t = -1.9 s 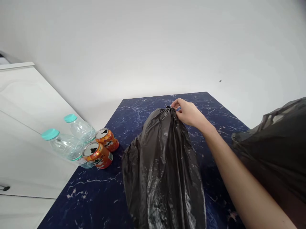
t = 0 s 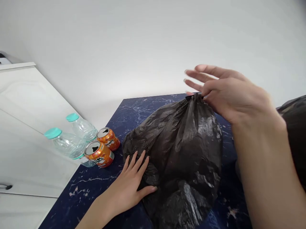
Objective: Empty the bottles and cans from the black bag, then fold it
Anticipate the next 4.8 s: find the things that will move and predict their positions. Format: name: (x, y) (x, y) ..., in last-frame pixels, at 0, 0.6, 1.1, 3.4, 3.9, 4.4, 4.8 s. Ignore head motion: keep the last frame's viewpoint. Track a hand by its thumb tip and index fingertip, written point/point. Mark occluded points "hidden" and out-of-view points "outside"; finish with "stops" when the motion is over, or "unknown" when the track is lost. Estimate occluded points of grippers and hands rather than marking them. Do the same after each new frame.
black plastic bag: (179, 160) (177, 169) (175, 177) (171, 188) (183, 185) (175, 170) (166, 151)
left hand: (154, 188)/(152, 156) (172, 174)/(165, 149) (178, 223)/(175, 173) unknown
right hand: (204, 94)/(191, 72) (163, 105)/(155, 107) (171, 155)/(169, 139) (222, 193)/(228, 208) (232, 215)/(232, 186) (170, 186)/(169, 159) (167, 153)/(164, 140)

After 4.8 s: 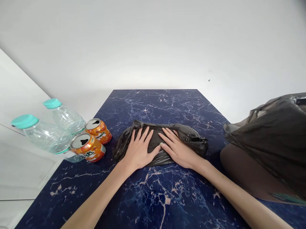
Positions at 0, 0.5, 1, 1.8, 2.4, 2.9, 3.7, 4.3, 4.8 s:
black plastic bag: (160, 144) (161, 138) (154, 145) (157, 145) (156, 161) (154, 162) (142, 153) (150, 150) (162, 137)
left hand: (160, 147)/(153, 130) (159, 140)/(154, 126) (147, 153)/(142, 137) (139, 148)/(136, 141) (139, 154)/(145, 158) (135, 145)/(133, 137) (125, 135)/(128, 129) (116, 132)/(129, 133) (143, 156)/(134, 132)
right hand: (161, 146)/(158, 134) (168, 137)/(165, 127) (166, 143)/(163, 131) (151, 172)/(146, 152) (171, 137)/(168, 128) (173, 135)/(170, 134) (150, 191)/(139, 160) (156, 158)/(147, 155) (176, 135)/(167, 137)

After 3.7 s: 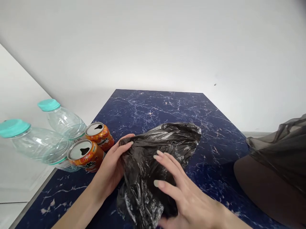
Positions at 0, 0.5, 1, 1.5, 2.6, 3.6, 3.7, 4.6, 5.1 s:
black plastic bag: (153, 165) (161, 163) (174, 147) (169, 153) (169, 156) (172, 157) (173, 159) (180, 153) (181, 142)
left hand: (133, 143)/(135, 135) (122, 138)/(136, 140) (153, 169)/(141, 138) (152, 168)/(152, 163) (144, 155)/(145, 143) (147, 158)/(152, 149) (149, 158)/(151, 148) (152, 163)/(152, 148) (150, 163)/(150, 148)
right hand: (160, 212)/(155, 180) (171, 175)/(157, 168) (193, 147)/(179, 146) (185, 147)/(177, 153) (184, 157)/(201, 162) (151, 189)/(151, 155) (157, 190)/(155, 158) (160, 145)/(161, 132) (166, 139)/(162, 130)

